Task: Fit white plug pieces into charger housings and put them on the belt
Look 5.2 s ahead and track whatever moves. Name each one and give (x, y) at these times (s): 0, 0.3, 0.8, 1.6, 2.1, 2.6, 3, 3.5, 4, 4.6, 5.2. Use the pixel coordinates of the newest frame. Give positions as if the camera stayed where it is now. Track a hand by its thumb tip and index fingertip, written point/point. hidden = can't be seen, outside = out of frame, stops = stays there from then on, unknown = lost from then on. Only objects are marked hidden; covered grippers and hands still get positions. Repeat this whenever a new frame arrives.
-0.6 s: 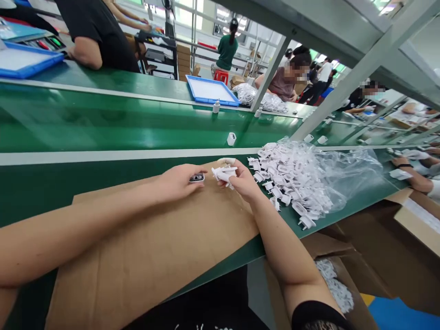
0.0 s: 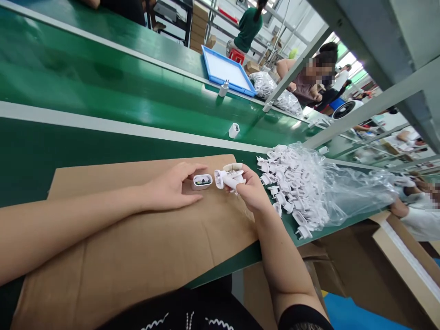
white charger housing: (202, 182) (202, 180) (199, 182) (195, 184) (195, 186) (200, 192) (145, 104) (129, 100) (19, 85) stops
white charger housing: (234, 130) (234, 130) (234, 130) (234, 130) (234, 130) (234, 130) (234, 130) (234, 130) (191, 152) (197, 181) (191, 183)
handful of white plug pieces: (229, 180) (226, 183) (233, 186) (217, 184) (213, 186) (215, 189) (224, 184) (222, 180) (230, 177) (217, 185) (210, 186)
left hand: (202, 195)/(210, 172) (205, 195)/(210, 170) (209, 175)/(213, 171) (207, 190)/(204, 184) (206, 190)/(204, 186) (208, 194)/(203, 190) (157, 114)/(150, 110) (143, 110)/(134, 86) (195, 161)/(197, 145) (209, 189)/(206, 183) (207, 189)/(202, 188)
right hand: (222, 181)/(224, 170) (218, 182)/(222, 175) (221, 184)/(220, 171) (223, 185)/(208, 176) (219, 187)/(209, 189) (215, 189)/(206, 179) (214, 182)/(221, 171) (212, 184)/(218, 170) (226, 177)/(223, 166) (216, 184)/(206, 173) (212, 185)/(199, 176)

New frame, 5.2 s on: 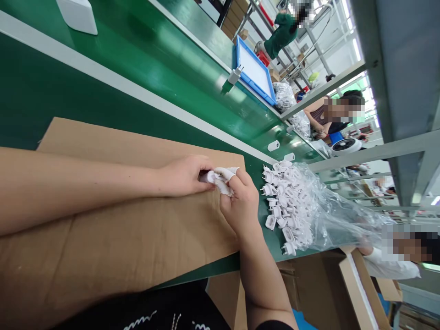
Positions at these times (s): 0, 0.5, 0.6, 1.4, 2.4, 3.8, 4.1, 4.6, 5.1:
white charger housing: (209, 177) (213, 181) (216, 181) (224, 180) (219, 179) (196, 88) stops
white charger housing: (274, 146) (274, 146) (274, 146) (274, 146) (274, 146) (221, 112) (209, 150) (210, 172) (216, 178)
handful of white plug pieces: (222, 183) (222, 184) (224, 183) (237, 198) (235, 195) (242, 185) (235, 181) (243, 181) (235, 181)
left hand: (218, 186)/(211, 183) (218, 186)/(216, 179) (217, 186)/(210, 179) (225, 185)/(222, 176) (228, 186)/(221, 176) (230, 126)/(229, 115) (230, 169)/(227, 160) (222, 187)/(227, 175) (224, 190)/(224, 181)
right hand: (224, 183)/(214, 171) (226, 185)/(218, 183) (225, 185)/(218, 181) (215, 190)/(235, 160) (221, 188)/(228, 169) (252, 184)/(244, 181) (242, 185)/(239, 185) (241, 178)/(240, 175) (232, 183)/(235, 171)

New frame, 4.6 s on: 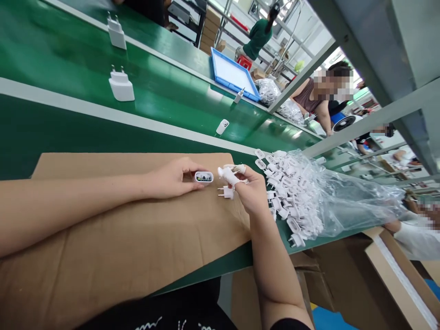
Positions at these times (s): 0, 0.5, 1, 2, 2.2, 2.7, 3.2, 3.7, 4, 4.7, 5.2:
white charger housing: (203, 177) (198, 179) (190, 180) (190, 179) (189, 180) (201, 186) (208, 162) (42, 63) stops
white charger housing: (222, 126) (222, 126) (222, 126) (222, 126) (222, 126) (222, 126) (222, 126) (222, 126) (122, 91) (202, 181) (199, 183)
handful of white plug pieces: (228, 178) (219, 179) (212, 182) (213, 183) (213, 182) (215, 182) (227, 193) (230, 178) (229, 176) (220, 176) (205, 183)
left hand: (206, 187)/(212, 175) (208, 189)/(211, 181) (207, 188)/(203, 188) (207, 188)/(200, 188) (207, 187)/(200, 188) (209, 189)/(204, 179) (205, 156)/(200, 150) (182, 106)/(152, 76) (142, 98)/(118, 84) (202, 190)/(200, 183) (202, 188)/(197, 188)
right hand: (223, 175)/(224, 172) (215, 181)/(218, 169) (217, 184)/(206, 177) (220, 185)/(209, 180) (220, 186)/(209, 181) (219, 186)/(215, 185) (228, 192)/(223, 176) (226, 178)/(225, 166) (227, 174)/(223, 168) (219, 177)/(219, 170) (211, 182)/(199, 178)

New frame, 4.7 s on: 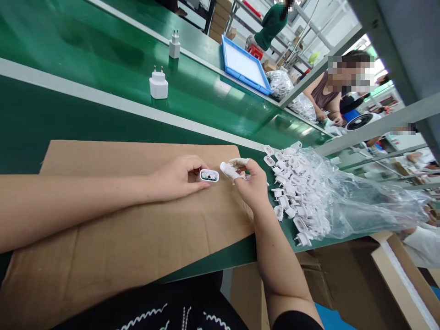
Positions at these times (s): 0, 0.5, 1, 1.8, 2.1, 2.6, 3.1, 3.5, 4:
white charger housing: (209, 175) (201, 176) (204, 177) (210, 173) (210, 190) (209, 179) (213, 116) (190, 95) (179, 86)
handful of white plug pieces: (229, 171) (214, 177) (215, 176) (235, 189) (234, 200) (229, 192) (247, 170) (238, 166) (265, 165)
left hand: (211, 184)/(209, 177) (211, 182)/(205, 182) (211, 184)/(201, 176) (215, 173)/(215, 172) (213, 215)/(213, 180) (214, 178)/(214, 176) (210, 122)/(204, 116) (195, 102)/(184, 89) (241, 167)/(237, 146)
right hand: (228, 172)/(229, 164) (221, 177)/(208, 172) (220, 177)/(210, 174) (210, 188)/(226, 152) (215, 198)/(223, 176) (210, 188)/(221, 166) (248, 168)/(255, 168) (236, 163)/(239, 164) (271, 156)/(263, 157)

